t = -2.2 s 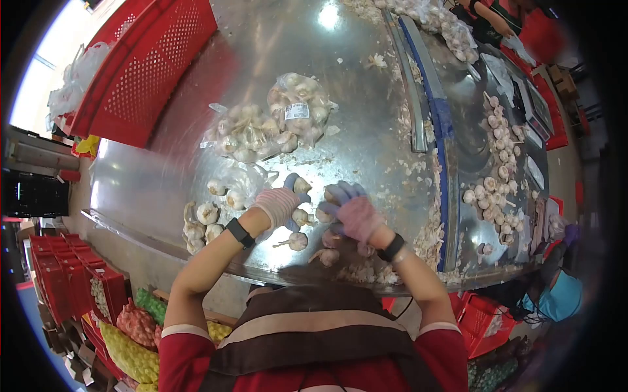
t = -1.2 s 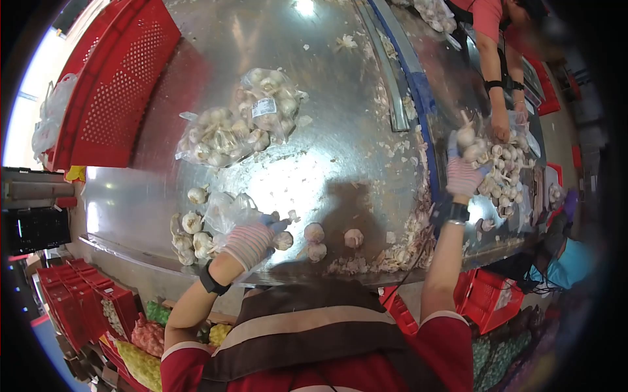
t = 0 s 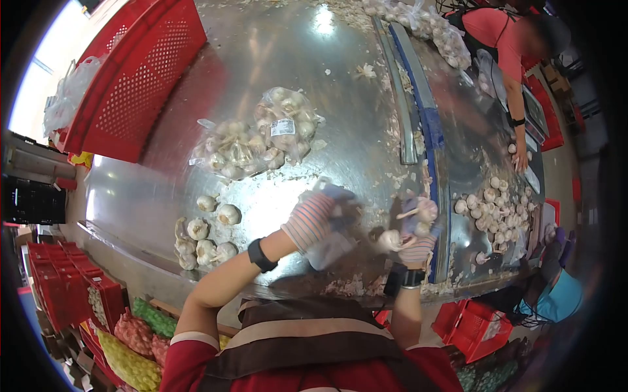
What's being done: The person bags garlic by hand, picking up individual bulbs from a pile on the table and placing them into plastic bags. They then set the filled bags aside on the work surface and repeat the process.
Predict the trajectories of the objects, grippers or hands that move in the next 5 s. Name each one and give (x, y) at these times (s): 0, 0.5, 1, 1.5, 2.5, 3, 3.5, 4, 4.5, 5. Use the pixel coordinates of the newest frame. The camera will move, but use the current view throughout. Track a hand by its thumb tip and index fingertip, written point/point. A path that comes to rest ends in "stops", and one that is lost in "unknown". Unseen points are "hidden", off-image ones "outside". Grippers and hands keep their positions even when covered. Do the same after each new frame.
labelled plastic bag of garlic: (286, 123) (286, 123) (286, 123) (291, 124) (340, 210) (326, 195) (320, 196) (336, 200) stops
empty clear plastic bag: (329, 245) (271, 195) (322, 246) (269, 175) (301, 269) (278, 249) (289, 263) (301, 272) (317, 263) (303, 219)
single garlic bulb: (391, 240) (391, 221) (350, 202) (470, 185) hidden hidden hidden hidden hidden hidden
handful of stemmed garlic bulbs: hidden hidden hidden hidden hidden hidden (318, 227) (312, 229) (370, 225) (384, 224)
left hand: (346, 222)/(349, 200) (291, 173)/(290, 158) (350, 216)/(353, 188) (279, 122)/(269, 122) (275, 209)/(274, 216) (292, 209)/(290, 196) (309, 243)/(308, 221) (303, 246)/(291, 214) (328, 227)/(333, 198) (327, 182)/(325, 173)
right hand: (443, 218)/(425, 200) (392, 223)/(402, 209) (359, 207)/(347, 192) (455, 188)/(469, 176) (369, 193)/(374, 187) (348, 202)/(355, 187) (334, 227)/(333, 215) (328, 236)/(328, 219) (398, 217)/(362, 202) (417, 219)/(382, 203)

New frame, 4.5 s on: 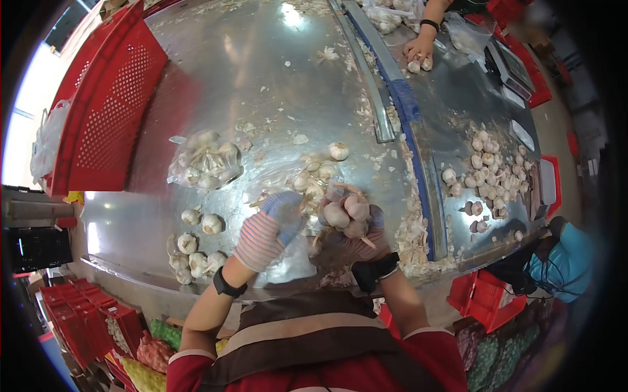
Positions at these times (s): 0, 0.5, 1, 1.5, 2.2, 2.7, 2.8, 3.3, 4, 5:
labelled plastic bag of garlic: (306, 191) (306, 191) (306, 191) (306, 191) (306, 191) (306, 191) (306, 191) (306, 191) (312, 205) (335, 194)
empty clear plastic bag: (292, 262) (283, 216) (282, 238) (282, 241) (252, 257) (291, 269) (315, 267) (283, 255) (286, 257) (316, 268)
handful of stemmed garlic bulbs: (346, 213) (357, 211) (409, 183) hidden hidden hidden hidden hidden hidden hidden
handful of white garlic bulbs: hidden hidden (304, 188) (300, 188) (266, 187) (305, 199) (330, 203) (452, 154) hidden hidden
pair of garlic bulbs: (338, 151) (338, 151) (338, 151) (338, 151) (302, 160) (384, 189) (372, 203) (452, 175) hidden hidden
handful of pinkish garlic bulbs: hidden hidden hidden hidden hidden hidden hidden hidden (304, 209) (368, 218)
left hand: (299, 223)/(298, 192) (299, 175)/(296, 167) (279, 183)/(280, 188) (303, 202)/(294, 172) (264, 208)/(269, 166) (316, 222)/(307, 176) (336, 227)/(327, 176) (299, 209)/(299, 192) (303, 212)/(300, 193) (315, 210)/(321, 205)
right hand: (374, 200)/(336, 190) (393, 201)/(353, 189) (437, 176)/(418, 159) (308, 194)/(310, 178) (302, 170)/(309, 153) (387, 178)/(367, 171) (382, 190)/(361, 180) (455, 176)/(433, 152) (345, 193)/(346, 185) (368, 203)/(353, 202)

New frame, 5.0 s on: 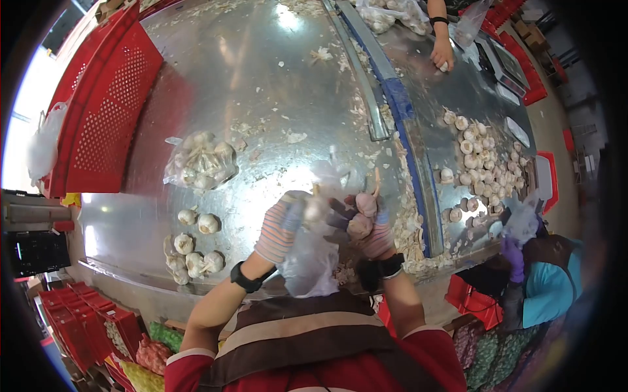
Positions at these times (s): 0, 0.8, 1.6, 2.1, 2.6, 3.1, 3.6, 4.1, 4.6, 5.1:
labelled plastic bag of garlic: (329, 191) (314, 180) (316, 208) (304, 199) hidden (53, 138) (46, 132) hidden hidden hidden
knotted plastic bag of garlic: (200, 161) (200, 161) (200, 161) (200, 161) (200, 161) (200, 161) (198, 164) (238, 178) (284, 190) (299, 205)
empty clear plastic bag: (311, 265) (300, 231) (275, 238) (260, 231) (46, 135) (43, 154) (46, 152) hidden hidden hidden
single garlic bulb: hidden (342, 207) (339, 190) (339, 221) (309, 249) hidden hidden hidden hidden hidden
left hand: (309, 207)/(315, 203) (326, 205)/(332, 189) (301, 195)/(307, 195) (261, 178)/(267, 180) unknown
right hand: (362, 199)/(348, 199) (349, 214)/(354, 205) (357, 183)/(333, 178) (344, 192)/(323, 194) (308, 255)/(306, 238) (446, 136)/(458, 118) (220, 177)/(215, 151) (255, 203)/(261, 179) (290, 223)/(303, 203) (339, 188)/(347, 190)

